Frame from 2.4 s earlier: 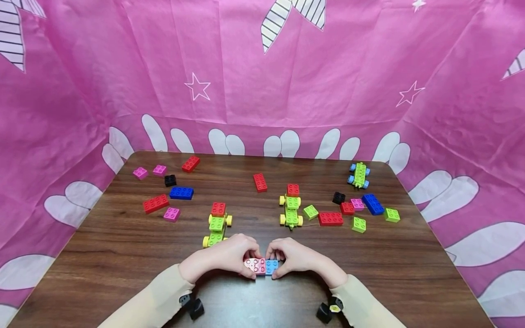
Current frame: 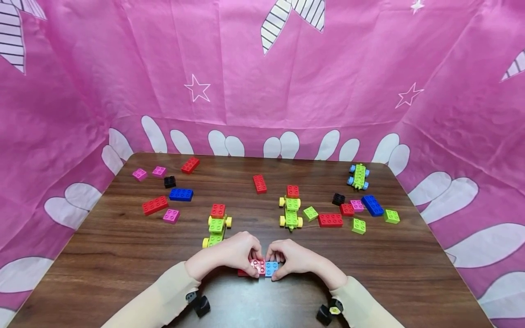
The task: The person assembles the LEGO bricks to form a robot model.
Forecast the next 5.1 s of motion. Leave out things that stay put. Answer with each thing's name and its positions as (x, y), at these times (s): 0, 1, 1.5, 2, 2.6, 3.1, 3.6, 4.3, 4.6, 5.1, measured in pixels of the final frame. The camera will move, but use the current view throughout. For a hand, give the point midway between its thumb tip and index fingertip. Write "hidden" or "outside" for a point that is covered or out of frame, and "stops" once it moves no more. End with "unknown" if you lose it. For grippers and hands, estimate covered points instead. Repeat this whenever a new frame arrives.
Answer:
right hand: (275, 275) (275, 275) (275, 276) (275, 271) (270, 223) (267, 198) (262, 181) (261, 175) (262, 177) (263, 183)

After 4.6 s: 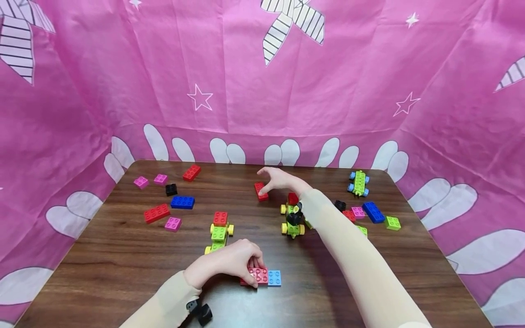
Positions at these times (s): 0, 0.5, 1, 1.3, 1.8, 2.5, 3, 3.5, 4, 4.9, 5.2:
red 2x4 brick: (261, 191) (261, 191) (260, 191) (261, 190) (260, 189) (258, 183) (263, 194) (273, 218) (280, 241) (286, 257) (286, 258)
right hand: (264, 184) (265, 189) (264, 191) (265, 192) (264, 189) (261, 184) (266, 197) (275, 221) (283, 243) (290, 261) (290, 261)

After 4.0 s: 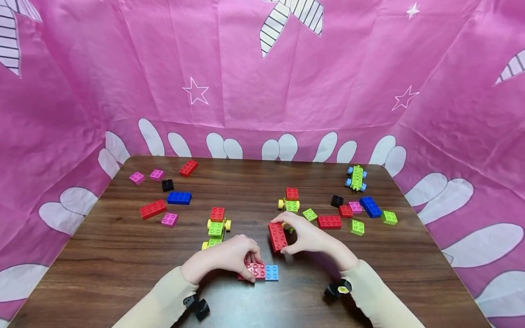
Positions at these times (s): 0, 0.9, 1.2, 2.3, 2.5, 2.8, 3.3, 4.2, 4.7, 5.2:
red 2x4 brick: (277, 237) (284, 253) (284, 254) (283, 253) (283, 253) (283, 252) (283, 251) stops
right hand: (281, 239) (288, 257) (288, 256) (288, 251) (286, 253) stops

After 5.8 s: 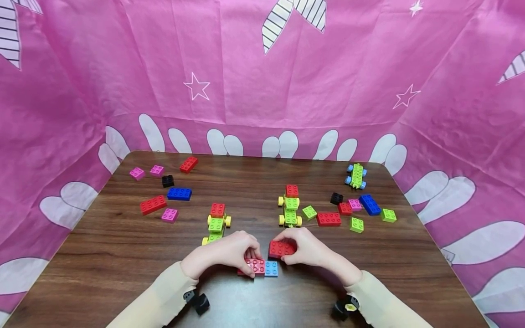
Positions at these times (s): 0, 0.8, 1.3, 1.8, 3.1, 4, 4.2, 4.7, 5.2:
red 2x4 brick: (281, 249) (278, 265) stops
right hand: (282, 254) (279, 270) (278, 271) (273, 270) (274, 272) stops

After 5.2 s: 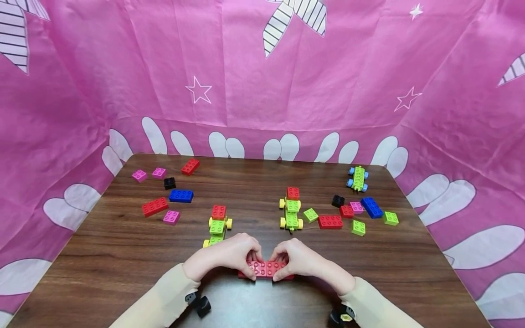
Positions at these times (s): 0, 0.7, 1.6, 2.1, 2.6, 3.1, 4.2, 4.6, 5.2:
red 2x4 brick: (254, 270) (254, 268) (253, 269) (257, 256) (262, 237) (261, 224) (262, 217) stops
red 2x4 brick: (278, 270) (276, 268) (269, 269) (273, 258) (278, 240) (277, 227) (278, 219) stops
left hand: (263, 275) (260, 274) (250, 276) (256, 261) (261, 240) (261, 228) (243, 206) (230, 211) (227, 214)
right hand: (277, 276) (275, 275) (260, 277) (265, 264) (269, 244) (266, 230) (265, 221) stops

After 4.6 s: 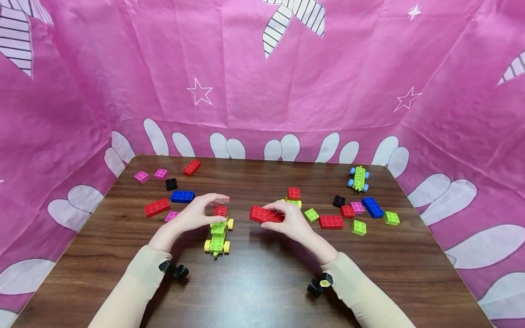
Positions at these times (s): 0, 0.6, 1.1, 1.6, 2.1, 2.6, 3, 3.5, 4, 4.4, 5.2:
red 2x4 brick: (262, 215) (264, 214) (263, 213) (261, 212) (257, 206) (252, 206) stops
red 2x4 brick: (279, 218) (280, 217) (279, 217) (276, 214) (272, 208) (267, 206) (266, 205) (265, 206) (264, 206) hidden hidden
green yellow-wheeled car base with red brick: (218, 232) (218, 231) (218, 232) (227, 230) (238, 230) stops
left hand: (231, 211) (227, 214) (229, 215) (239, 213) (249, 215) stops
right hand: (266, 219) (268, 218) (267, 216) (265, 214) (259, 209) (254, 208) (253, 209) stops

